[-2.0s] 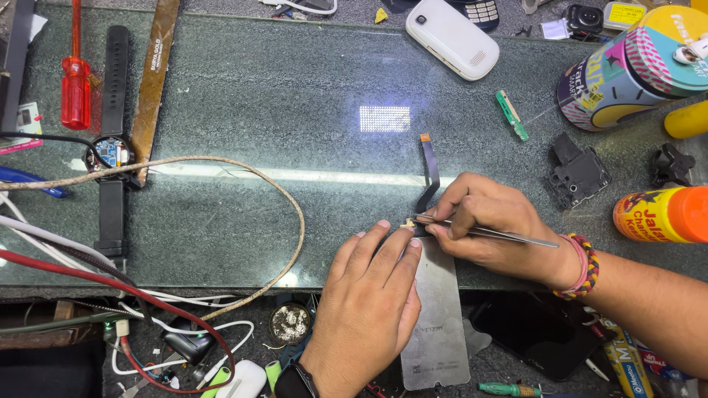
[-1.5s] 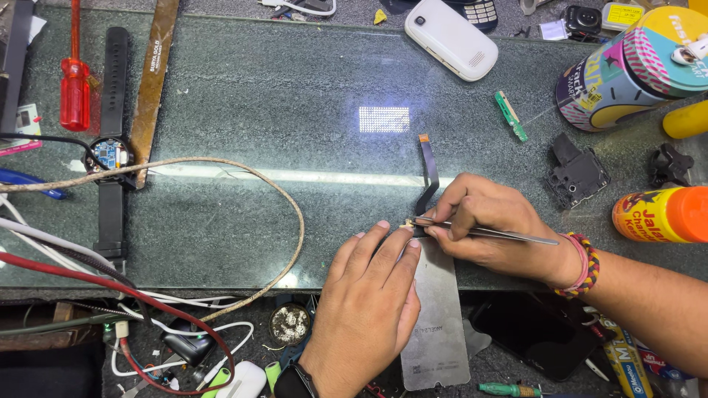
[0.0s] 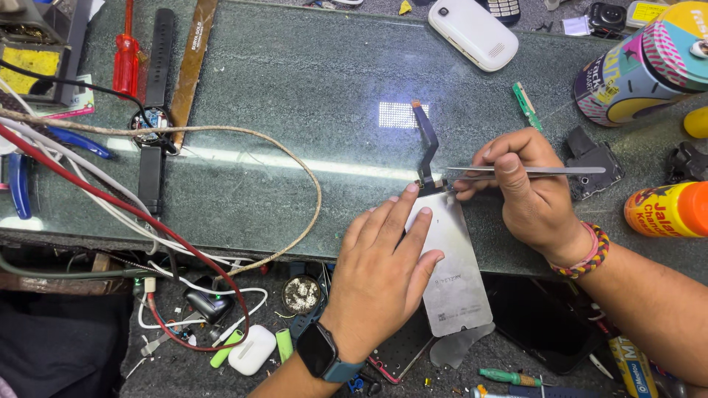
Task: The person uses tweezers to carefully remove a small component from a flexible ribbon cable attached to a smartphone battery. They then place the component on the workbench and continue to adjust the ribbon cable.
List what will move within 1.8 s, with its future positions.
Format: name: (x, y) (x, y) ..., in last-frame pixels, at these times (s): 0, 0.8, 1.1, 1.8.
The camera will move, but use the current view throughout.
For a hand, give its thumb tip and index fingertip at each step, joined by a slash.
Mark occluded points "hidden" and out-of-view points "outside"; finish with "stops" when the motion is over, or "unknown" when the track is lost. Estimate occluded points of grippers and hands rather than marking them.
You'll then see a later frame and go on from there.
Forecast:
metal tweezers: (529, 171) (528, 168) (480, 145) (476, 165)
silver phone display panel with ribbon cable: (447, 263) (437, 244) (406, 175) (406, 175)
left hand: (439, 258)/(426, 210) (478, 368)/(481, 338) (451, 343)/(452, 306) (273, 291)/(251, 260)
right hand: (508, 163)/(492, 157) (508, 155)/(496, 145) (496, 155)/(509, 101) (516, 349)/(521, 333)

